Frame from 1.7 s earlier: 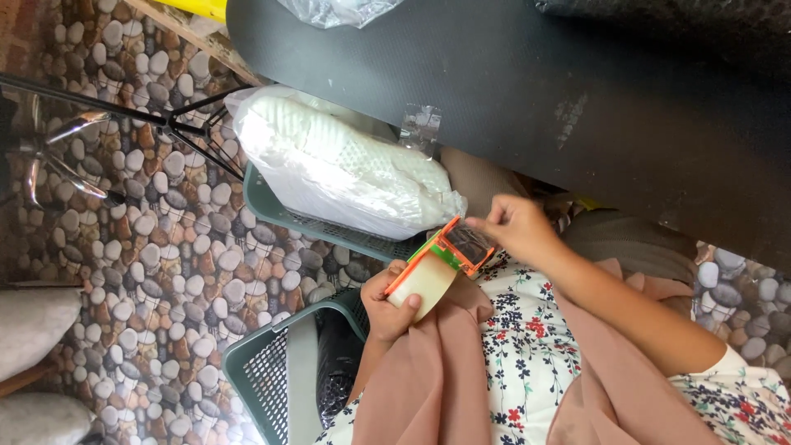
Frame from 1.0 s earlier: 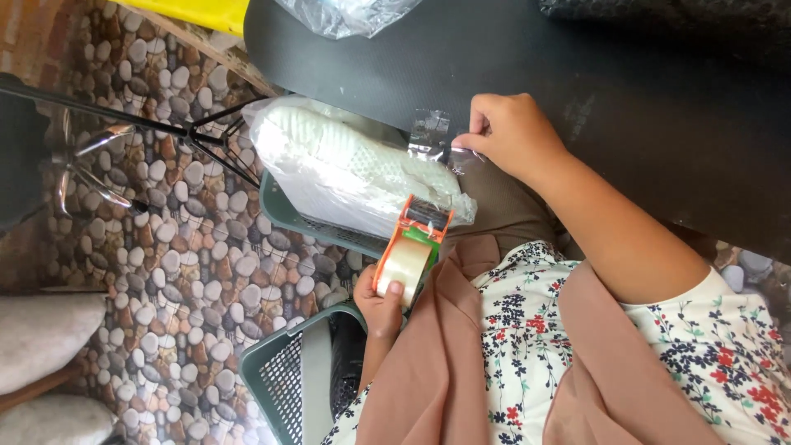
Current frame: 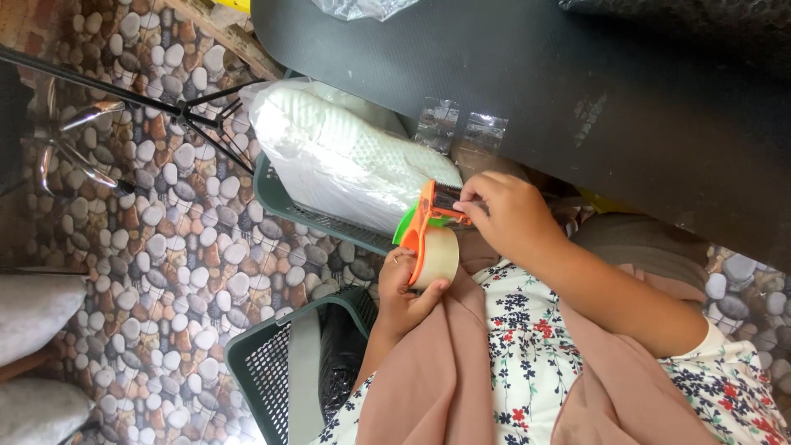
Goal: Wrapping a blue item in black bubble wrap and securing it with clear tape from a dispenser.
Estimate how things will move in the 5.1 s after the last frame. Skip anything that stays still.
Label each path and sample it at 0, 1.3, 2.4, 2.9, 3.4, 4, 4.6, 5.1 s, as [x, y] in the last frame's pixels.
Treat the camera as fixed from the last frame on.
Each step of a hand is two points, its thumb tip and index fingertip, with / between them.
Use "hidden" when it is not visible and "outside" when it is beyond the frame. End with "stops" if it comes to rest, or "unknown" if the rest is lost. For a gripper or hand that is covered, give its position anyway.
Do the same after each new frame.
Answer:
orange and green tape dispenser: [429, 235] [462, 255] [460, 261] [456, 257] [462, 256] [474, 251] [461, 251] [483, 270]
clear tape piece: hidden [507, 202] [491, 222] [533, 170] [522, 160] [532, 162] stops
left hand: [445, 281]/[425, 275] [441, 291]/[433, 290] [446, 288]/[429, 294] [434, 285]/[428, 290] [441, 286]/[433, 287] [456, 288]/[446, 289] [457, 284]/[437, 284] [470, 310]/[447, 295]
right hand: [463, 204]/[468, 204] [516, 187]/[549, 189] [487, 216]/[511, 224] [536, 175]/[547, 172] [523, 164]/[541, 158] [505, 228]/[512, 209] [501, 233]/[507, 230] [545, 235]/[570, 235]

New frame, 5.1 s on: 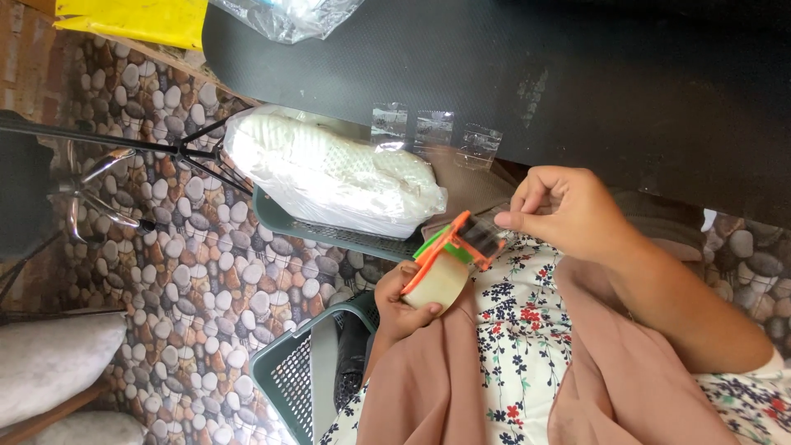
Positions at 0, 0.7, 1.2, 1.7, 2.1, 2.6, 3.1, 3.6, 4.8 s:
orange and green tape dispenser: [445, 262] [447, 271] [407, 256] [354, 243] [330, 98] outside outside stops
clear tape piece: [493, 224] [493, 233] [509, 194] [530, 162] [527, 171] stops
left hand: [442, 303]/[422, 290] [437, 305]/[416, 298] [379, 291]/[376, 288] [330, 274]/[331, 271] [349, 156]/[319, 152] [389, 12]/outside [787, 220]/outside outside outside
right hand: [502, 220]/[526, 217] [476, 215]/[503, 218] [511, 200]/[525, 196] [519, 167]/[554, 144] [609, 164]/[634, 143] outside outside outside outside

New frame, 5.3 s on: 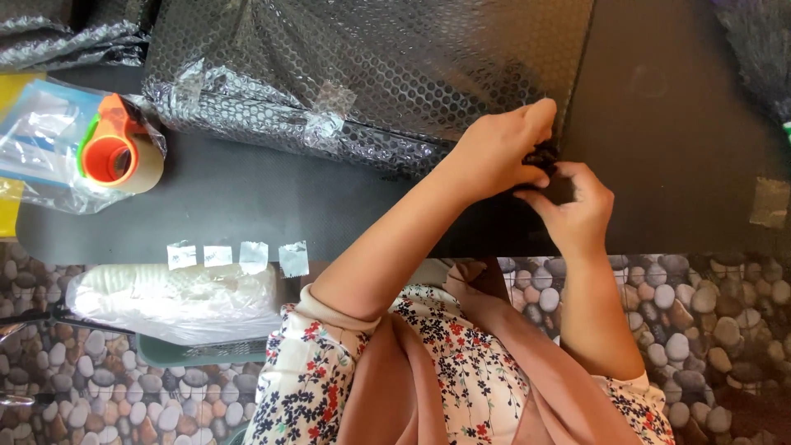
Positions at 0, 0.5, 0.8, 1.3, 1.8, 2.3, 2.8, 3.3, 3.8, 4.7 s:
black bubble wrap package: [365, 67] [366, 73] [383, 86] [373, 84] [371, 77] [367, 69] [368, 70] [421, 85] [424, 88] [383, 72]
clear tape piece: [182, 255] [182, 255] [182, 255] [182, 255] [182, 255] [182, 255] [182, 255] [182, 255] [182, 264] [406, 231]
left hand: [545, 185]/[540, 136] [516, 162]/[492, 134] [388, 206]/[389, 179] [467, 222]/[467, 227] [502, 225]/[492, 232] [503, 185]/[523, 178] [503, 195]/[516, 155] [89, 310]/[83, 308] [187, 275]/[188, 288] [408, 231]/[386, 214]
right hand: [519, 188]/[550, 174] [565, 157]/[572, 156] [492, 261]/[509, 216] [528, 255]/[514, 201] [485, 226]/[482, 194] [491, 205]/[521, 199] [524, 176]/[539, 200] [544, 164]/[565, 159] [565, 161]/[581, 162] [525, 166]/[545, 162]

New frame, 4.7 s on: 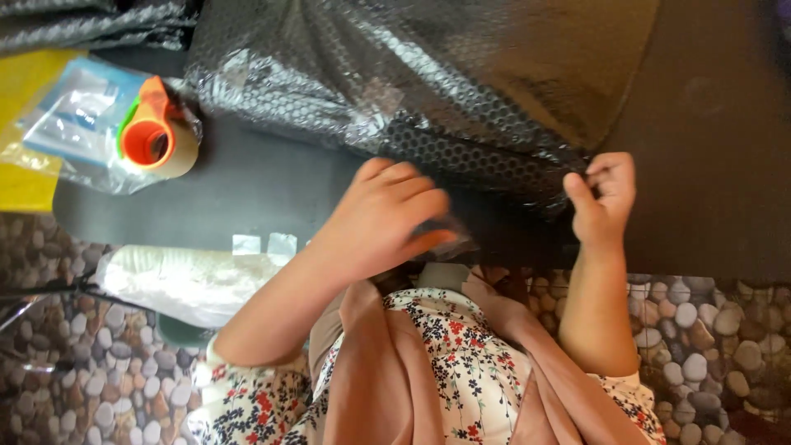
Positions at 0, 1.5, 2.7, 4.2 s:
black bubble wrap package: [426, 68] [441, 38] [431, 41] [575, 90]
clear tape piece: [455, 237] [537, 154] [537, 154] hidden
blue fabric item: hidden hidden outside [561, 267]
left hand: [454, 236]/[434, 218] [471, 244]/[456, 218] [497, 255]/[470, 203] [352, 171]/[319, 121]
right hand: [572, 175]/[593, 172] [645, 51]/[656, 16] outside outside

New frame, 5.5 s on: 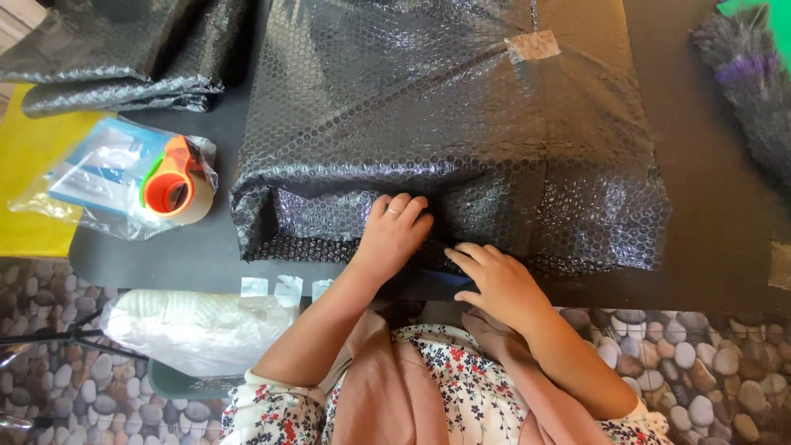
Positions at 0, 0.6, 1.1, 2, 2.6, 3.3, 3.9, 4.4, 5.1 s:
black bubble wrap package: [445, 117] [442, 113] [444, 117] [446, 126] [445, 121] [443, 126] [450, 130] [451, 136] [458, 147]
blue fabric item: [439, 279] [451, 270] [436, 202] [498, 183] [547, 169] hidden hidden hidden hidden
left hand: [426, 220]/[424, 220] [443, 210]/[442, 211] [406, 173]/[405, 170] [418, 223]/[420, 224] [452, 237]/[435, 183] [455, 260]/[499, 228] [459, 250]/[482, 230] [446, 227]/[459, 216] [435, 273]/[430, 219]
right hand: [458, 297]/[450, 254] [463, 278]/[463, 273] [461, 234]/[454, 210] [508, 121]/[516, 99] [648, 189]/[664, 185] [498, 246]/[493, 234] [498, 222]/[496, 205] [508, 227]/[508, 221] [445, 216]/[443, 192]

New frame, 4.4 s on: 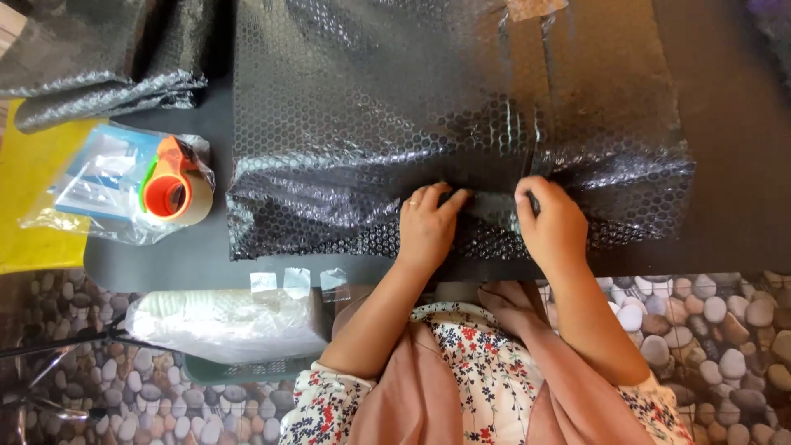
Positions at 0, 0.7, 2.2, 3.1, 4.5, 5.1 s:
black bubble wrap package: [451, 105] [459, 117] [456, 70] [454, 73] [405, 99] [403, 99]
left hand: [454, 204]/[466, 191] [446, 253]/[435, 197] [407, 183]/[398, 166] [424, 131]/[410, 136] [259, 305]/[260, 304] [258, 296]/[254, 299]
right hand: [520, 198]/[519, 192] [451, 192]/[447, 167] [476, 127]/[472, 128] [421, 212]/[405, 195] [440, 173]/[426, 127] [442, 173]/[425, 126]

